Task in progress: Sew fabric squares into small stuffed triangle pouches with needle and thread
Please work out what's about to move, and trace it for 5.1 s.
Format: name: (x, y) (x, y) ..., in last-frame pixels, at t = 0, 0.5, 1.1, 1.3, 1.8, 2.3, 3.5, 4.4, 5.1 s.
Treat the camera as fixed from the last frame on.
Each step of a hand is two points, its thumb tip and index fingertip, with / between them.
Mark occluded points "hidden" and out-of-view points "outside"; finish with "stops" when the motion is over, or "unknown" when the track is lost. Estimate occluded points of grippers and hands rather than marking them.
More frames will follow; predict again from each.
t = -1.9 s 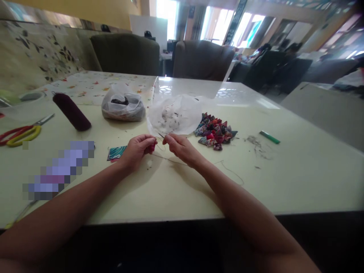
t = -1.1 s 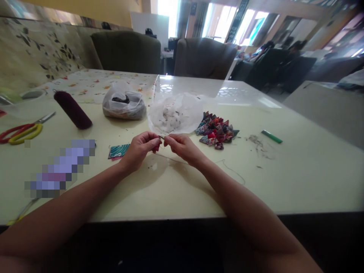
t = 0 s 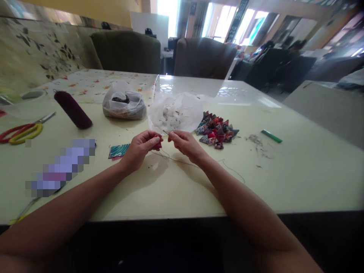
small thread snips: (169, 135) (188, 140) stops
left hand: (161, 138)/(161, 138) (157, 135)/(160, 135) (157, 133)/(161, 131) (164, 141)/(164, 136) (163, 140)/(163, 140) (167, 143)/(165, 142) (160, 139)/(160, 137) (158, 138)/(159, 138) (162, 138)/(164, 140)
right hand: (168, 132)/(170, 143) (171, 137)/(174, 140) (166, 137)/(170, 143) (166, 138)/(170, 143) (166, 137)/(169, 142) (167, 140)/(169, 143) (168, 135)/(171, 138) (166, 140)/(167, 143) (167, 143)/(168, 146)

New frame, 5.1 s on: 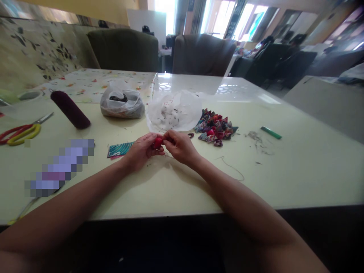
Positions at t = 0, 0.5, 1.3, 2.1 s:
red fabric triangle pouch: (158, 141) (155, 139) (157, 139) (181, 130)
left hand: (159, 136)/(162, 138) (159, 138)/(159, 137) (164, 143)/(164, 139) (160, 137)/(159, 131)
right hand: (165, 141)/(167, 144) (173, 132)/(174, 134) (164, 140)/(164, 143) (189, 129)/(188, 132)

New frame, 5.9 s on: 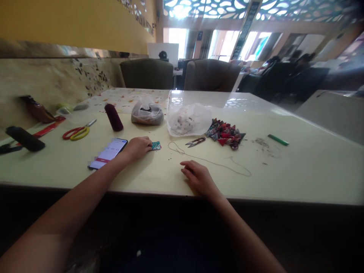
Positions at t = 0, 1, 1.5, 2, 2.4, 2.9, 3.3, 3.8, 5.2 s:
teal patterned fabric square: (154, 146) (177, 131) (178, 132) (178, 132) (178, 128) (179, 133) (180, 132) (180, 134) (179, 135)
left hand: (151, 147)/(152, 149) (176, 127)/(176, 129) (178, 131)/(177, 133) (178, 132)/(179, 134) (177, 131)/(175, 132) (178, 132)/(176, 134) (178, 132)/(174, 136) (179, 133)/(175, 136) (179, 134)/(173, 134)
right hand: (183, 169)/(180, 166) (181, 129)/(182, 132) (179, 135)/(179, 134) (179, 133)/(179, 135) (182, 132)/(181, 133) (180, 133)/(182, 136) (185, 127)/(184, 132) (182, 132)/(183, 134) (182, 133)/(182, 135)

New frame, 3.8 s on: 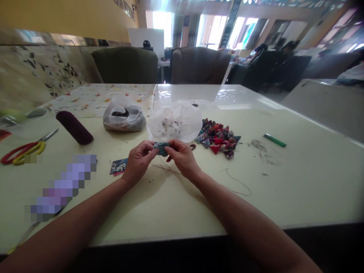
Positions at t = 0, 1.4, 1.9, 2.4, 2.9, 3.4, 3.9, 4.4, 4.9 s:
teal patterned fabric square: (162, 149) (160, 151) (159, 152) (159, 154) (158, 151) (157, 153) (157, 151) (157, 151) (154, 149)
right hand: (163, 147)/(165, 149) (163, 148)/(164, 151) (160, 150)/(165, 153) stops

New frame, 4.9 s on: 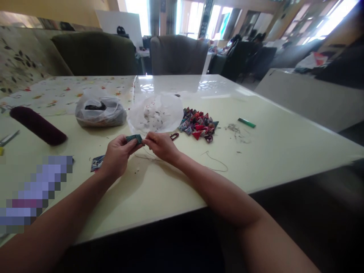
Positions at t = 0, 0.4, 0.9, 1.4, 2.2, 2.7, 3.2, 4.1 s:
teal patterned fabric square: (134, 140) (136, 142) (140, 146) (141, 145) (143, 155) (145, 155) (136, 148) (125, 139)
needle with thread: (169, 162) (169, 162) (169, 162) (177, 161) (217, 158) hidden hidden (143, 162)
left hand: (140, 139)/(137, 140) (144, 143)/(140, 142) (146, 149)/(146, 151) (146, 148)/(145, 150) (148, 160)/(149, 155) (151, 161)/(150, 159) (145, 149)/(143, 146) (133, 137)/(132, 139)
right hand: (143, 140)/(149, 145) (179, 128)/(178, 135) (201, 151)/(200, 157) unknown

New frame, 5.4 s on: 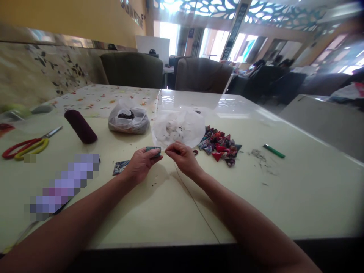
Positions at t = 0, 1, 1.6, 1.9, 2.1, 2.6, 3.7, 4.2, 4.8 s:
teal patterned fabric square: (153, 152) (157, 155) (154, 155) (157, 157) (155, 156) (145, 147) (153, 151) (150, 152) (148, 151)
needle with thread: (183, 182) (184, 183) (183, 192) (182, 194) (179, 193) (173, 188) (167, 167) (163, 158) (163, 165)
left hand: (161, 149)/(158, 150) (166, 155)/(164, 155) (166, 155)/(164, 157) (165, 159)/(164, 158) (164, 158)/(164, 156) (155, 147)/(153, 148) (159, 150)/(158, 151) (157, 149)/(155, 150) (155, 147)/(154, 148)
right hand: (167, 151)/(167, 155) (166, 154)/(166, 155) (165, 156)/(163, 154) (165, 157)/(163, 161) (165, 155)/(165, 159) (208, 123)/(210, 127) (165, 155)/(164, 154) (167, 172)/(170, 174) (175, 191)/(176, 193)

